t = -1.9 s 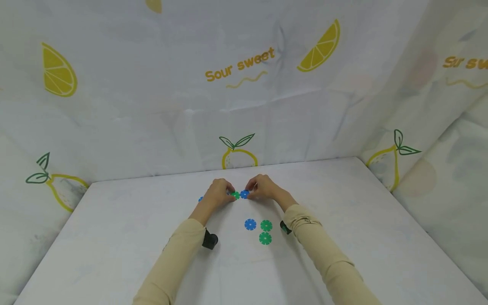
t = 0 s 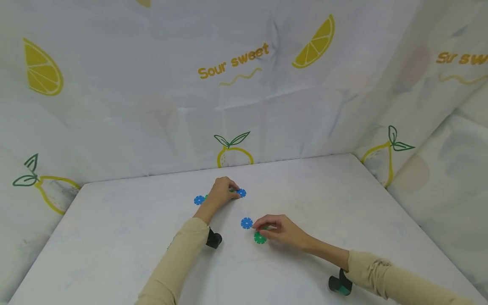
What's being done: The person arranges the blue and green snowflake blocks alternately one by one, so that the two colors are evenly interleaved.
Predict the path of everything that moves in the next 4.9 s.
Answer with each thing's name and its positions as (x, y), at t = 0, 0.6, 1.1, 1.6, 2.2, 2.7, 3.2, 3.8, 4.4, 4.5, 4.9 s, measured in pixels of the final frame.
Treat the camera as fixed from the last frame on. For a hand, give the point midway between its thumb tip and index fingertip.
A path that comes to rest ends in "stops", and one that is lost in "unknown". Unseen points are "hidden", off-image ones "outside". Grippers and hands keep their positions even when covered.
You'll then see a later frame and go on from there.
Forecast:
green snowflake block: (260, 237) (261, 251) (265, 265) (264, 264) (265, 262) (264, 263) (267, 254) (269, 217) (262, 200) (260, 197) (257, 194)
right hand: (262, 232) (258, 240) (268, 253) (269, 265) (272, 263) (270, 263) (275, 254) (277, 218) (270, 200) (269, 197) (265, 193)

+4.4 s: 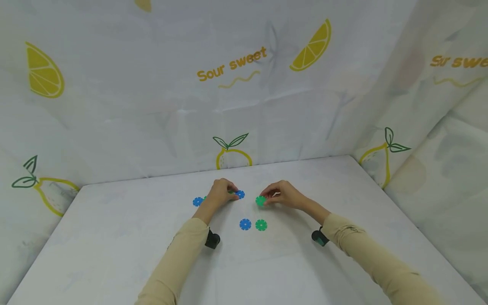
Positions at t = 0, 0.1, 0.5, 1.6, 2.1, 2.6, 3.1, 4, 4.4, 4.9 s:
green snowflake block: (261, 201) (259, 198) (256, 195) (249, 192) stops
blue snowflake block: (245, 224) (245, 224) (245, 224) (245, 224) (245, 224) (245, 224) (245, 224) (247, 258) (247, 261) (250, 274)
left hand: (244, 195) (244, 195) (244, 195) (244, 195) (246, 194) (255, 193) stops
right hand: (269, 201) (267, 198) (263, 194) (257, 192) (258, 192) (258, 189) (249, 212) (246, 242) (246, 247) (258, 268)

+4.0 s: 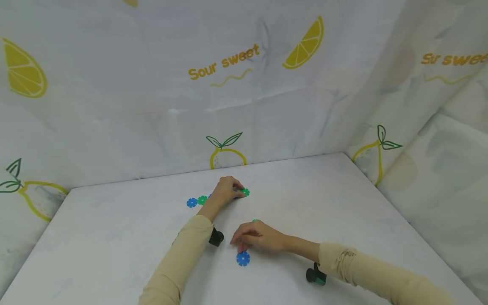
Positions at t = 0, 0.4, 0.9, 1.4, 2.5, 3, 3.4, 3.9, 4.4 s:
blue snowflake block: (242, 258) (242, 262) (246, 274) (246, 275) (252, 264) (260, 237) (265, 217) (263, 199) (257, 190)
right hand: (241, 242) (241, 247) (254, 269) (253, 276) (260, 264) (268, 237) (273, 217) (271, 199) (265, 189)

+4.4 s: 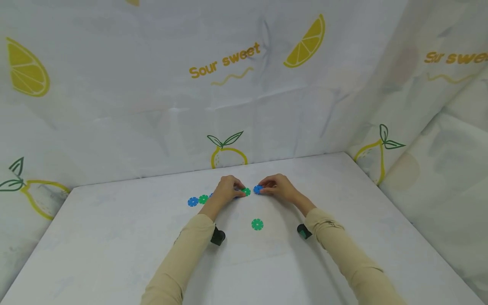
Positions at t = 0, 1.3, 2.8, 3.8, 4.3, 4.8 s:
green snowflake block: (258, 224) (258, 224) (257, 224) (261, 219) (274, 198) (272, 185)
left hand: (250, 192) (254, 192) (262, 191) stops
right hand: (266, 189) (264, 190) (265, 226) (269, 219) (282, 199) (281, 187)

